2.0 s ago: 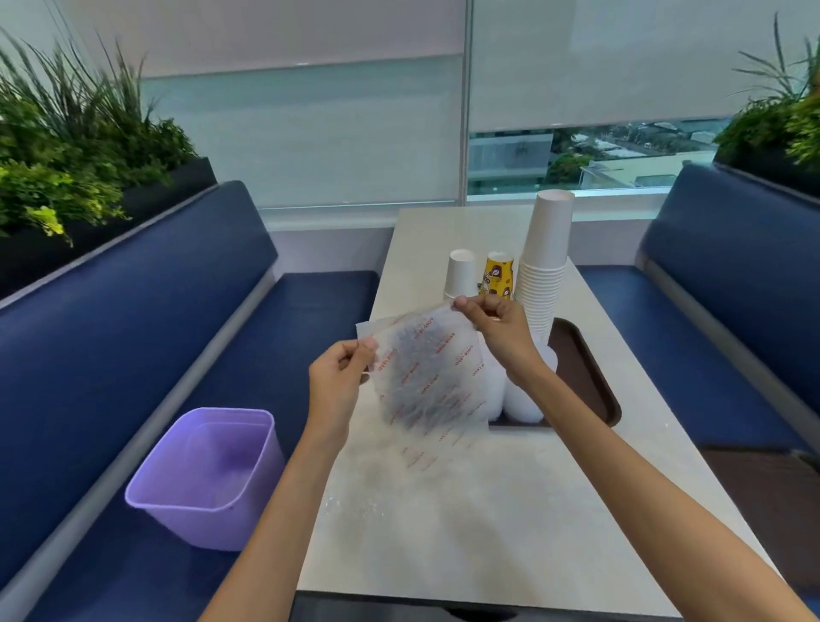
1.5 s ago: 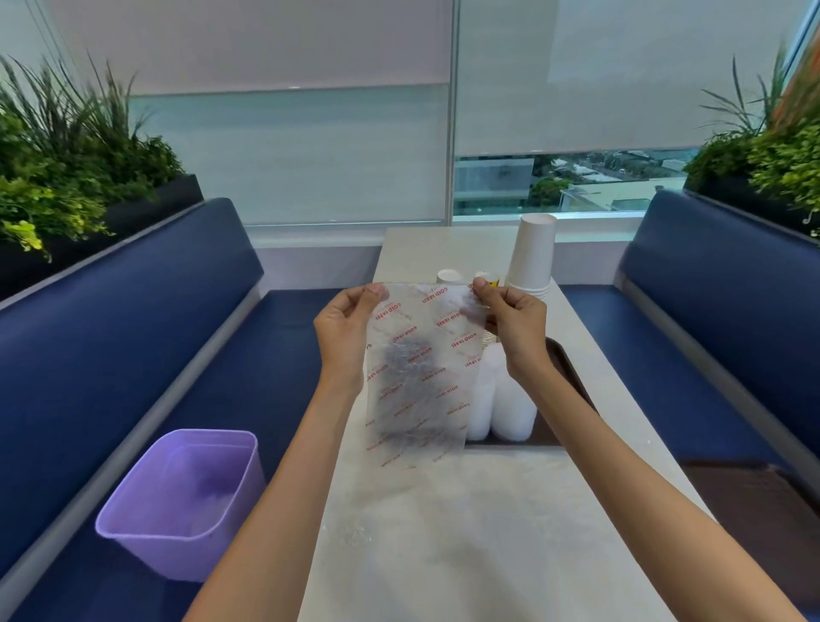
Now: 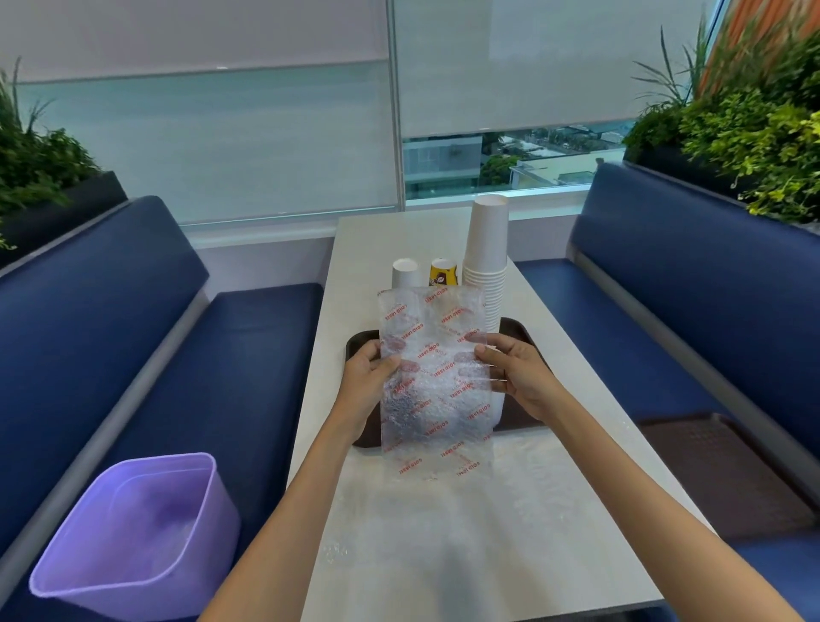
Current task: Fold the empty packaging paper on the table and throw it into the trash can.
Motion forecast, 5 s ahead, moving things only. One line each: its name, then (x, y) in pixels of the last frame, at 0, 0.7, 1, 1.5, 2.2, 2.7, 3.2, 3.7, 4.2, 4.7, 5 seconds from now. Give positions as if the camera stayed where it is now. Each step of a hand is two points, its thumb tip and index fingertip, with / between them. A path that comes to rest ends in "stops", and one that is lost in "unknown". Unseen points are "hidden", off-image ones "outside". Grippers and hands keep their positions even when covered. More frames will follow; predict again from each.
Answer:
translucent wrapper with red print: (436, 382) (434, 418) (446, 408) (446, 408) (448, 417) (446, 433) (433, 431) (417, 409) (384, 406) (234, 438) (140, 493)
left hand: (398, 351)/(403, 339) (398, 362)/(402, 354) (397, 361)/(411, 363) (416, 388)/(409, 385) (405, 409)/(414, 400) (389, 429)/(412, 420) (419, 447)/(400, 424) (406, 431)/(392, 410) (380, 438)/(367, 416) (224, 452)/(204, 416) (126, 482)/(126, 487)
right hand: (475, 346)/(463, 338) (455, 377)/(454, 383) (470, 364)/(469, 365) (464, 391)/(460, 393) (479, 407)/(465, 394) (467, 418)/(461, 413) (451, 405)/(450, 394) (439, 393)/(437, 389) (419, 387)/(416, 387) (253, 418)/(248, 415) (154, 448)/(145, 441)

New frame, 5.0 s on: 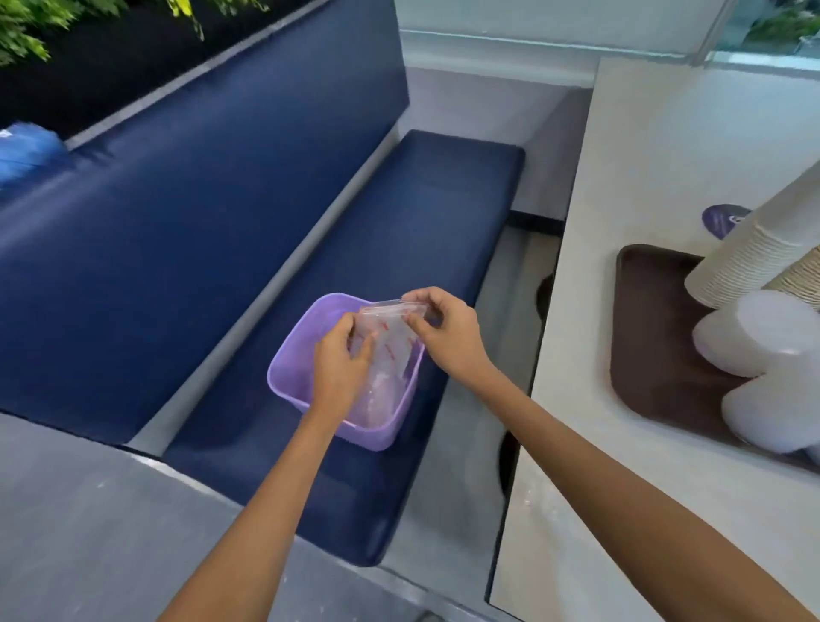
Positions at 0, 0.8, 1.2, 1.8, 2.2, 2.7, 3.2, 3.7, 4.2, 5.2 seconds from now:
translucent wrapper with red print: (386, 357) (376, 396) stops
clear plastic wrapper: hidden hidden (565, 474) (565, 474) (577, 465) (581, 466) (684, 422) outside outside outside
left hand: (369, 336)/(368, 341) (364, 360)/(345, 337) (486, 382)/(482, 369) (646, 532)/(620, 479) (635, 559)/(628, 505) (624, 561)/(628, 510) (612, 502)/(617, 490) (794, 518)/(811, 533) outside outside
right hand: (408, 313)/(402, 303) (395, 341)/(389, 344) (527, 377)/(517, 367) (678, 481)/(668, 458) (662, 485)/(676, 455) (666, 499)/(680, 458) (784, 492)/(791, 506) outside outside outside

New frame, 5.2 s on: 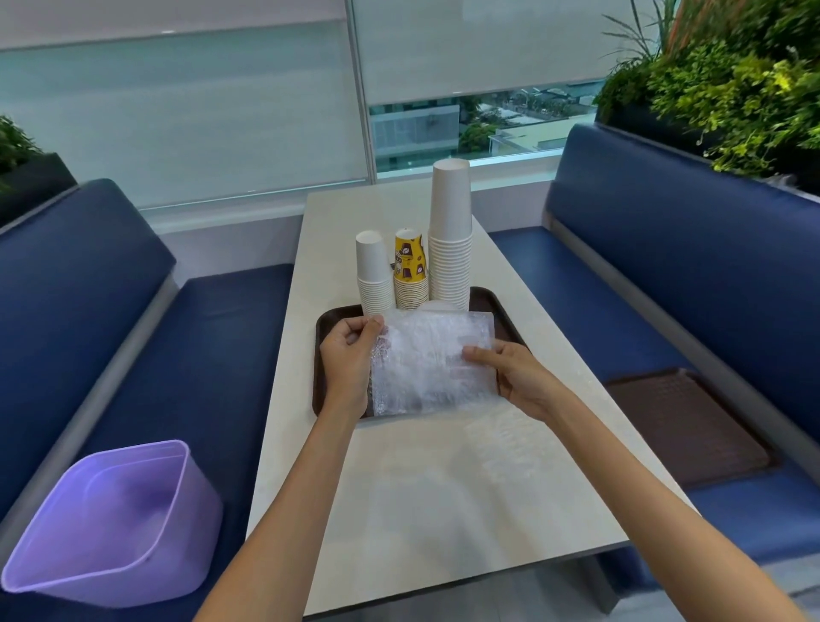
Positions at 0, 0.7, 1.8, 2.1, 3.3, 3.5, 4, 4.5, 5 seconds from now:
clear plastic wrapper: (433, 363) (429, 375) (395, 403) (367, 433) (130, 507) (134, 534) (140, 545) (128, 541) (128, 541)
left hand: (378, 320)/(378, 319) (393, 377)/(393, 377) (363, 416)/(357, 408) (331, 485)/(326, 468) (92, 501)/(95, 495) (96, 528)/(96, 526) (89, 529)/(91, 520) (139, 473)/(151, 452) (336, 450)/(344, 440)
right hand: (461, 348)/(451, 348) (465, 377)/(453, 365) (423, 391)/(419, 392) (377, 405)/(390, 412) (113, 471)/(128, 447) (126, 498)/(148, 481) (136, 505)/(142, 506) (161, 451)/(151, 460) (364, 417)/(362, 421)

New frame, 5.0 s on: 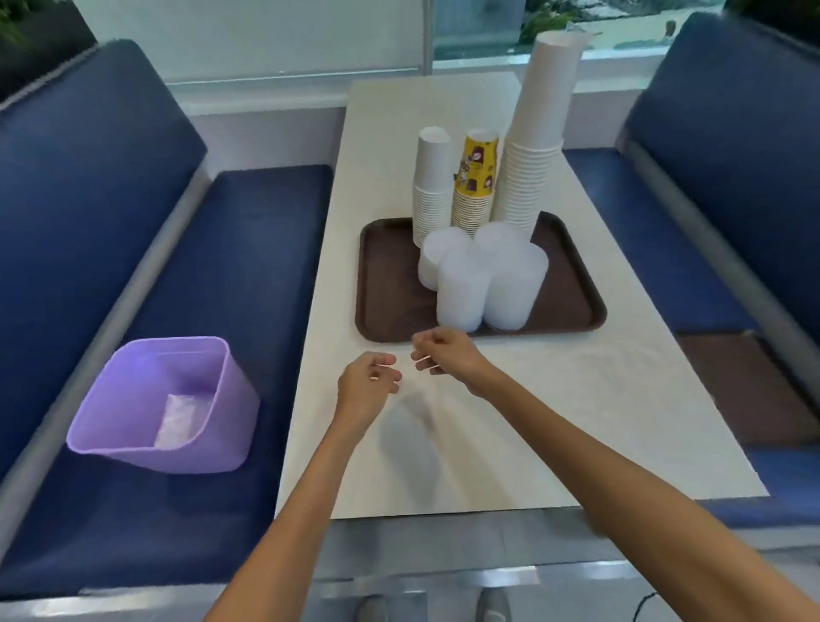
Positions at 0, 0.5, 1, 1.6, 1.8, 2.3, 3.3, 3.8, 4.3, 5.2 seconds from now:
clear plastic wrapper: (602, 391) (602, 391) (602, 391) (636, 405) (637, 406) (637, 411) (649, 335) (639, 350) (672, 329) (633, 331)
left hand: (384, 371)/(393, 362) (530, 383)/(527, 370) (604, 402)/(589, 379) (624, 375)/(593, 348) (623, 377)/(603, 357) (648, 377)/(639, 377) (644, 296)/(647, 302) (624, 320)/(627, 326) (634, 260)/(642, 264) (618, 317)/(611, 312)
right hand: (417, 342)/(413, 346) (583, 361)/(576, 351) (644, 362)/(640, 354) (661, 379)/(652, 361) (663, 378)/(651, 359) (659, 378)/(648, 359) (692, 338)/(675, 345) (716, 329)/(699, 331) (776, 280)/(758, 300) (685, 331)/(673, 316)

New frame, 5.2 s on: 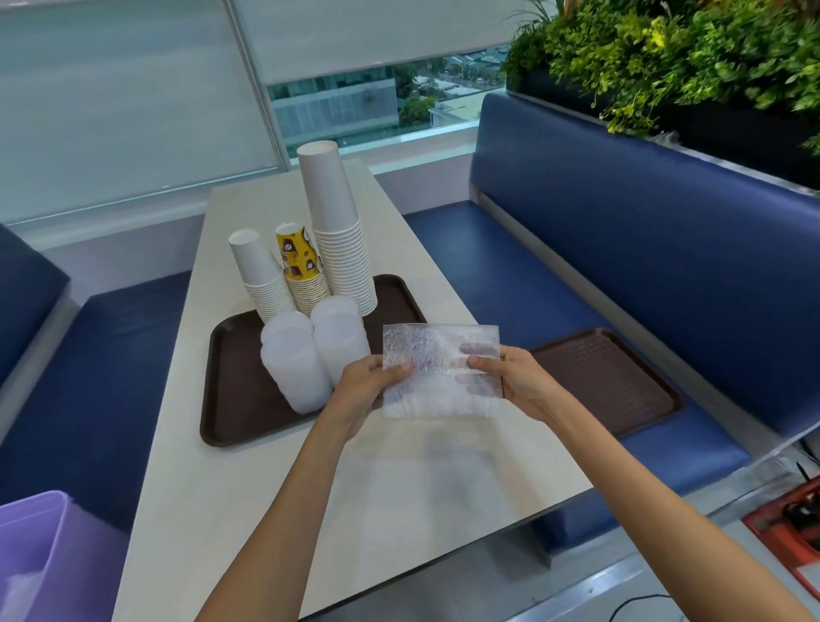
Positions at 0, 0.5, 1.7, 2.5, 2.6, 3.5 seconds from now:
clear plastic wrapper: (441, 371) (423, 385) (335, 408) (105, 484) (57, 505) outside
left hand: (410, 366)/(409, 361) (378, 380)/(382, 372) (307, 411)/(321, 414) (101, 508)/(95, 491) (49, 510)/(45, 504) outside
right hand: (467, 362)/(457, 351) (465, 372)/(452, 365) (355, 376)/(355, 382) (120, 456)/(122, 458) (69, 475)/(66, 477) outside/(2, 537)

